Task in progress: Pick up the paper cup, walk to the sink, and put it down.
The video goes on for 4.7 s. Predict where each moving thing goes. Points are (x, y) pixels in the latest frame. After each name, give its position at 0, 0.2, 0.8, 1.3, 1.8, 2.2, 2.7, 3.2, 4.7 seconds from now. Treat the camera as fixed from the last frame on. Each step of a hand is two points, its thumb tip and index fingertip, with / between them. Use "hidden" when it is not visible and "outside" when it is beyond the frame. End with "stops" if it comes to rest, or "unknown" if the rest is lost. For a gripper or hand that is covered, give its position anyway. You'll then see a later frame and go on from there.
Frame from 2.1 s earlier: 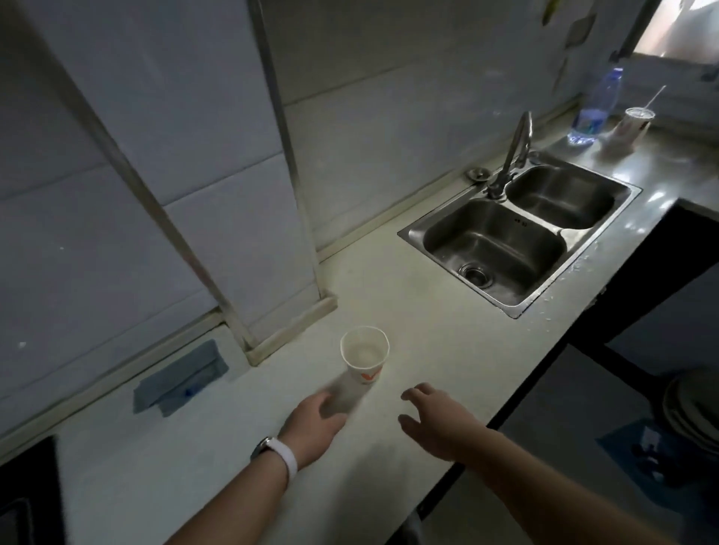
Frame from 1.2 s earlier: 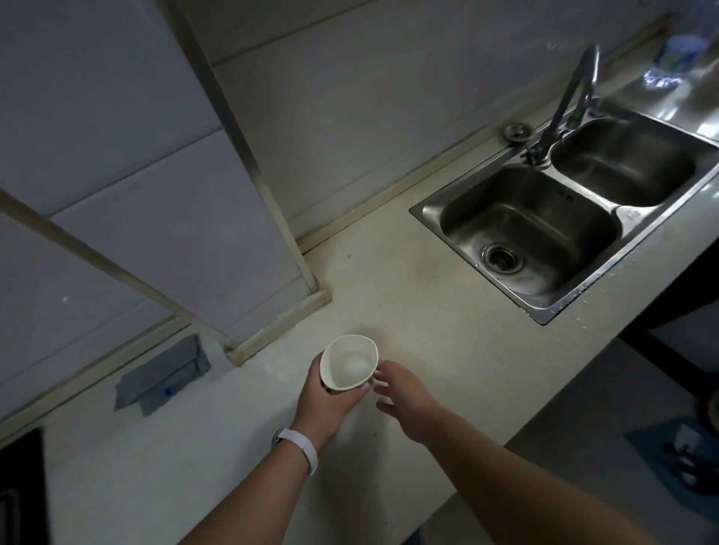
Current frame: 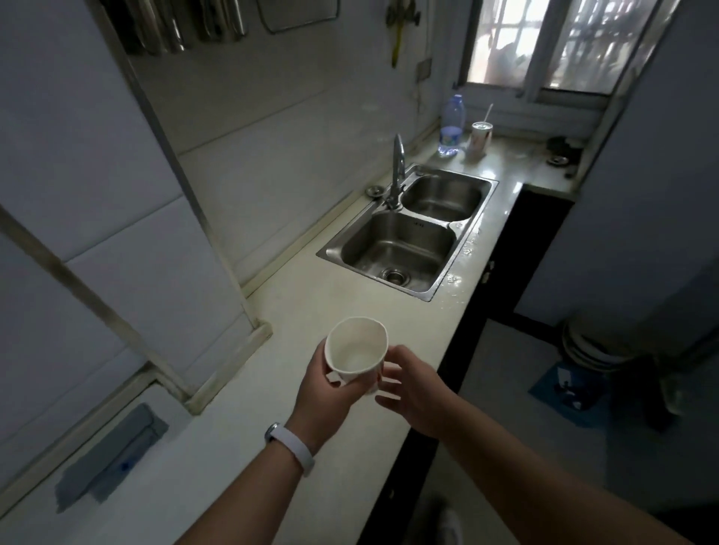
white paper cup with red print: (357, 352) (403, 336) (588, 282) (626, 241) (559, 180) (532, 142) (500, 137) (491, 126) (473, 150)
left hand: (377, 373)/(351, 338) (423, 359)/(400, 320) (607, 308)/(595, 267) (659, 252)/(625, 227) (568, 189)/(562, 169) (543, 143)/(530, 133) (509, 139)/(497, 129) (503, 124)/(487, 121) (478, 148)/(460, 146)
right hand: (382, 354)/(368, 361) (425, 340)/(409, 346) (595, 294)/(568, 298) (633, 255)/(598, 263) (572, 189)/(556, 200) (544, 148)/(530, 160) (512, 140)/(501, 150) (501, 126)/(493, 131) (491, 145)/(487, 151)

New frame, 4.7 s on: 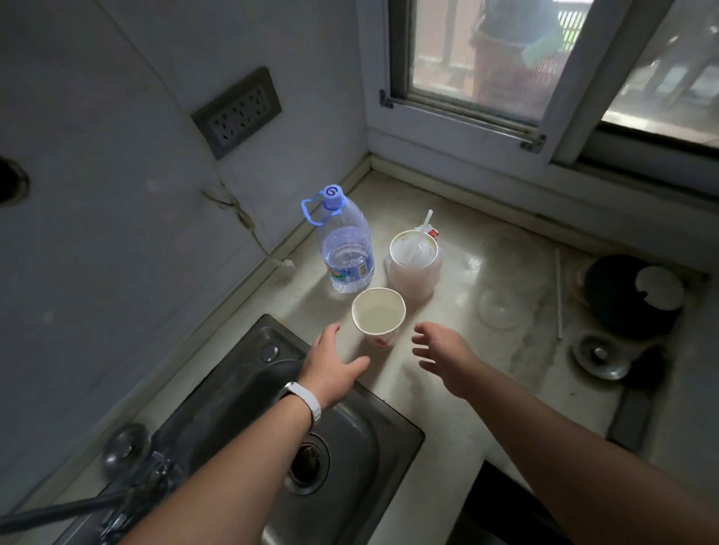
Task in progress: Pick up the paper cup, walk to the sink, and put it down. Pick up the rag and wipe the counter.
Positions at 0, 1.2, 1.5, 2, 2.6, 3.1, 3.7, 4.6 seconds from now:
left hand: (369, 361)/(340, 326) outside unknown
right hand: (417, 326)/(411, 332) outside outside unknown

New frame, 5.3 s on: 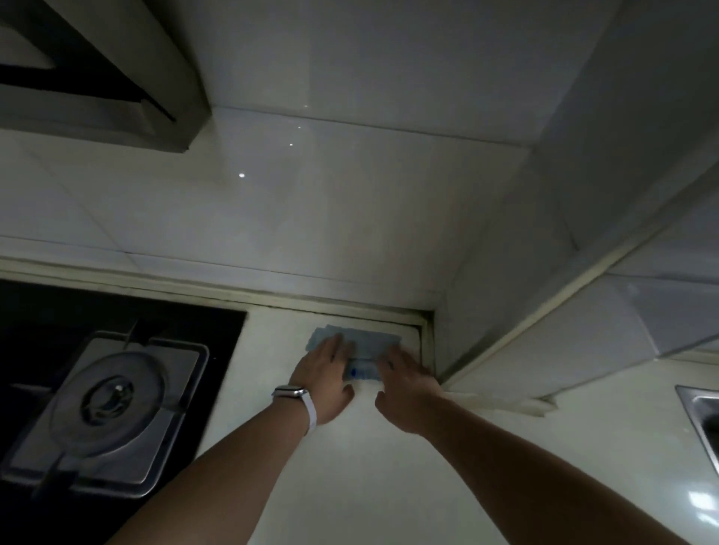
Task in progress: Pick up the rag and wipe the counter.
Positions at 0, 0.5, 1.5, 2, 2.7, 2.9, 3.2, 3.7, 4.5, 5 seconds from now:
blue-grey rag: (358, 351) (356, 349) (345, 472) outside outside outside outside outside (602, 479) (571, 444)
left hand: (351, 383)/(351, 339) (360, 360)/(355, 325) (350, 502)/(343, 449) outside outside outside outside outside (639, 514)/(620, 461) (605, 475)/(588, 427)
right hand: (380, 392)/(376, 357) (359, 367)/(358, 335) (353, 507)/(350, 457) outside outside outside outside outside (655, 524)/(638, 473) (613, 482)/(601, 436)

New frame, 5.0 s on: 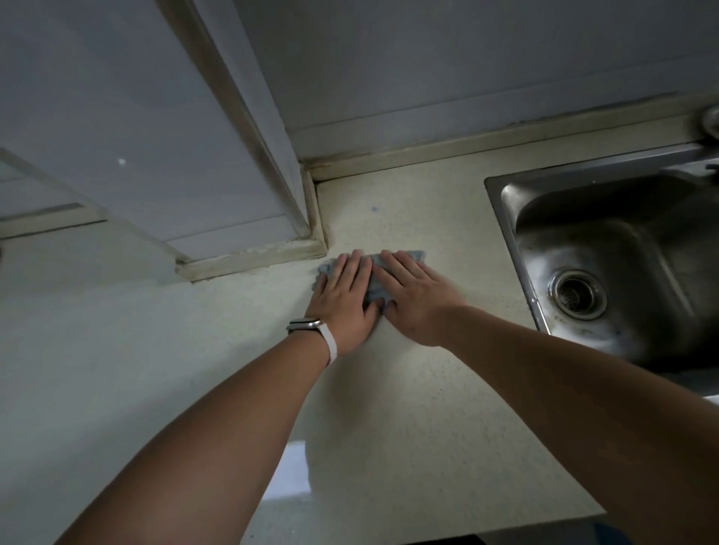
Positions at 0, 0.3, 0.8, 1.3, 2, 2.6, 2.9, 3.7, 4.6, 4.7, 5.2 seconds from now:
blue-grey rag: (371, 276) (316, 284) (210, 307) (184, 355) (209, 442) (318, 417) (322, 392) (292, 290) (295, 394) (296, 413) (306, 458)
left hand: (379, 294)/(365, 252) (323, 301)/(309, 260) (217, 326)/(204, 286) (196, 373)/(181, 332) (214, 468)/(214, 436) (330, 458)/(315, 412) (335, 431)/(318, 389) (303, 309)/(289, 272) (305, 428)/(290, 384) (306, 454)/(291, 407) (277, 444)/(271, 417)
right hand: (382, 298)/(376, 257) (323, 304)/(318, 264) (211, 329)/(209, 289) (194, 379)/(188, 337) (217, 484)/(224, 432) (332, 458)/(326, 403) (334, 433)/(332, 386) (300, 312)/(297, 272) (303, 430)/(300, 380) (308, 461)/(310, 411) (335, 436)/(338, 395)

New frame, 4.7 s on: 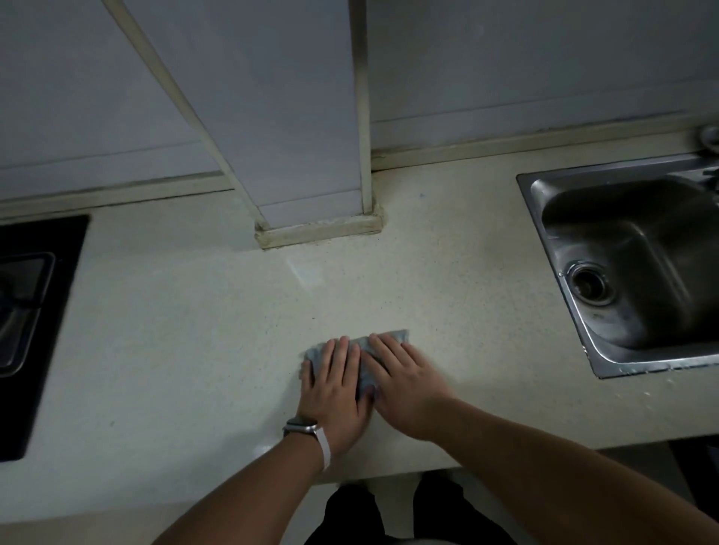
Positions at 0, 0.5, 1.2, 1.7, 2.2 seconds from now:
blue-grey rag: (358, 358) (371, 392) (308, 350) (181, 255) (200, 230)
left hand: (368, 392)/(350, 357) (348, 378)/(339, 359) (266, 345)/(261, 347) (144, 237)/(147, 231) (165, 213)/(168, 207)
right hand: (374, 393)/(370, 358) (398, 373)/(396, 344) (344, 323)/(336, 321) (206, 232)/(203, 228) (221, 207)/(224, 205)

